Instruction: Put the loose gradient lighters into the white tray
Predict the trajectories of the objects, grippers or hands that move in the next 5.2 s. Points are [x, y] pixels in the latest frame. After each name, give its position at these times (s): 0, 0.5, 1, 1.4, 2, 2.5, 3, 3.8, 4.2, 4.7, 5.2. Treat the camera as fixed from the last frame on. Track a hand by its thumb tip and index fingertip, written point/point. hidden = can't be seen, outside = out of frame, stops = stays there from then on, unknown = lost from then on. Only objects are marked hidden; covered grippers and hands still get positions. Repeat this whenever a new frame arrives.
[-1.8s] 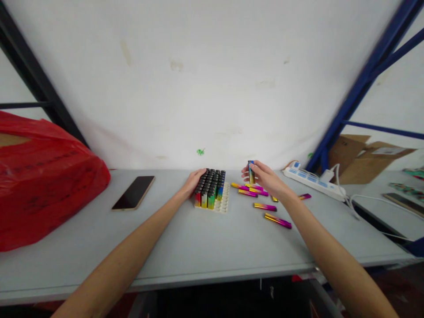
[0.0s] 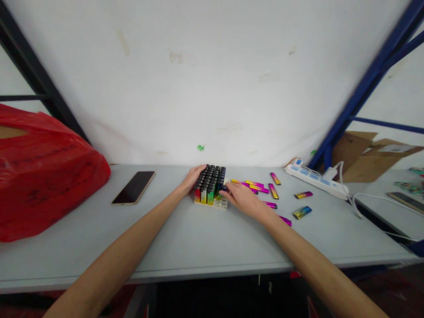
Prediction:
blue-green gradient lighter: [302, 212] [302, 212] [302, 212] [302, 212] [278, 179] [241, 177] [239, 186] [225, 195] [219, 195] stops
right hand: [219, 195]/[224, 194] [236, 181]/[241, 187] [270, 162]/[267, 164] [304, 214]/[294, 207] [273, 181]/[271, 177] [236, 172]/[233, 174] [230, 183]/[237, 196] [223, 191]/[229, 196] [217, 197]/[224, 199] [255, 181]/[257, 181] [259, 188]/[258, 187]

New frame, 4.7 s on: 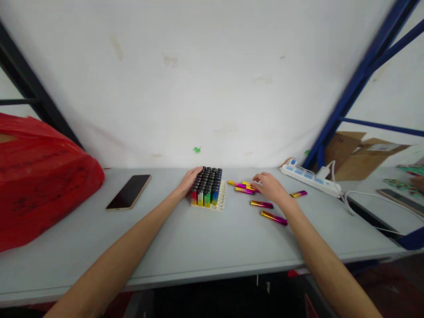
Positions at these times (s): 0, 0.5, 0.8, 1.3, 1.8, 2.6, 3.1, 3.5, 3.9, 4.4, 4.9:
pink-gold gradient lighter: [251, 188] [254, 188] [255, 179] [252, 179] [239, 166] [243, 175] [237, 174] [230, 174] [226, 176] stops
pink-gold gradient lighter: [236, 185] [236, 185] [236, 185] [236, 185] [236, 185] [236, 185] [236, 185] [236, 184] [236, 183] [237, 182] [242, 172]
right hand: [252, 182]/[253, 182] [256, 189]/[255, 188] [256, 179]/[253, 179] [248, 172]/[246, 180] [233, 161]/[239, 173] [234, 172]/[241, 183] [231, 173]/[231, 180] [227, 173]/[229, 178] [225, 179]/[226, 179] [233, 181]/[232, 177] [236, 170]/[233, 170]

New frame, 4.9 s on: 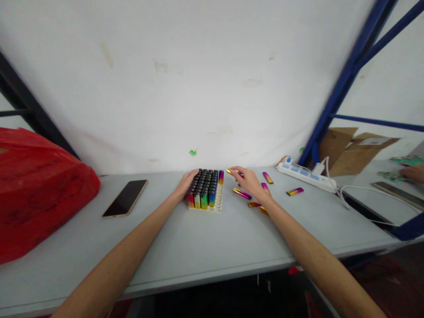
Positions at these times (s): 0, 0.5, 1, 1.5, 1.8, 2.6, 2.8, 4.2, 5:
pink-gold gradient lighter: [236, 173] [235, 175] [233, 178] [233, 179] [232, 177] [222, 179] stops
pink-gold gradient lighter: [248, 180] [248, 180] [248, 180] [248, 180] [248, 180] [248, 180] [248, 180] [240, 172] [235, 175]
right hand: [232, 171]/[229, 171] [231, 169]/[228, 176] [226, 175]/[232, 186] [225, 176]/[233, 187] [225, 174]/[229, 182] [221, 180]/[223, 182] [220, 179]/[223, 180] [240, 171]/[238, 173] [229, 171]/[229, 180]

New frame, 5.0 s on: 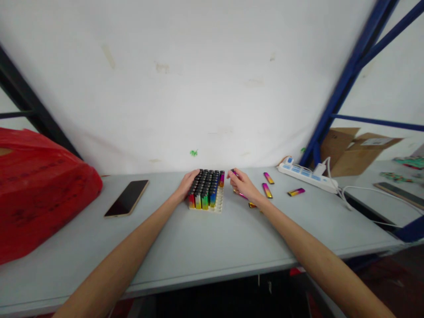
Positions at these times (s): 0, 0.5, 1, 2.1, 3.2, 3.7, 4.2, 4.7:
pink-gold gradient lighter: [236, 175] [234, 182] hidden [223, 182] stops
pink-gold gradient lighter: [241, 194] hidden hidden hidden [243, 193] [238, 174] [236, 177] [236, 180]

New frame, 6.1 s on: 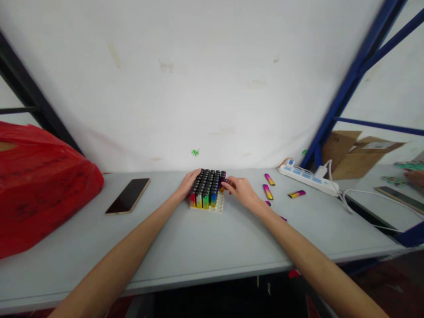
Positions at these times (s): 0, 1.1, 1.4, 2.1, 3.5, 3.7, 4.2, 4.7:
pink-gold gradient lighter: [268, 192] [263, 189] [247, 172] [236, 181] [224, 188] stops
pink-gold gradient lighter: [270, 179] [270, 179] [270, 179] [270, 179] [270, 179] [270, 179] [268, 176] [257, 168]
right hand: [222, 184]/[225, 188] [260, 188]/[262, 184] [243, 174]/[244, 177] [229, 179]/[236, 189] [222, 189]/[225, 191] [222, 190]/[228, 193] [268, 176]/[269, 174] [252, 168]/[250, 167]

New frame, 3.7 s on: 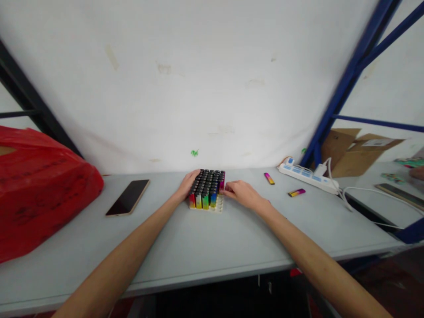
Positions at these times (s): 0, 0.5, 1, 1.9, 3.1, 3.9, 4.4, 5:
pink-gold gradient lighter: [269, 178] [268, 175] [256, 168] [236, 182] [222, 190] stops
pink-gold gradient lighter: [261, 203] [261, 203] [261, 203] [261, 203] [261, 203] [261, 203] [250, 192] [242, 176]
right hand: [222, 190]/[228, 193] [267, 175]/[269, 173] [251, 168]/[250, 167] [228, 181]/[235, 191] [220, 192]/[227, 195] [263, 200]/[263, 198] [258, 197]/[259, 194] [246, 169]/[245, 171]

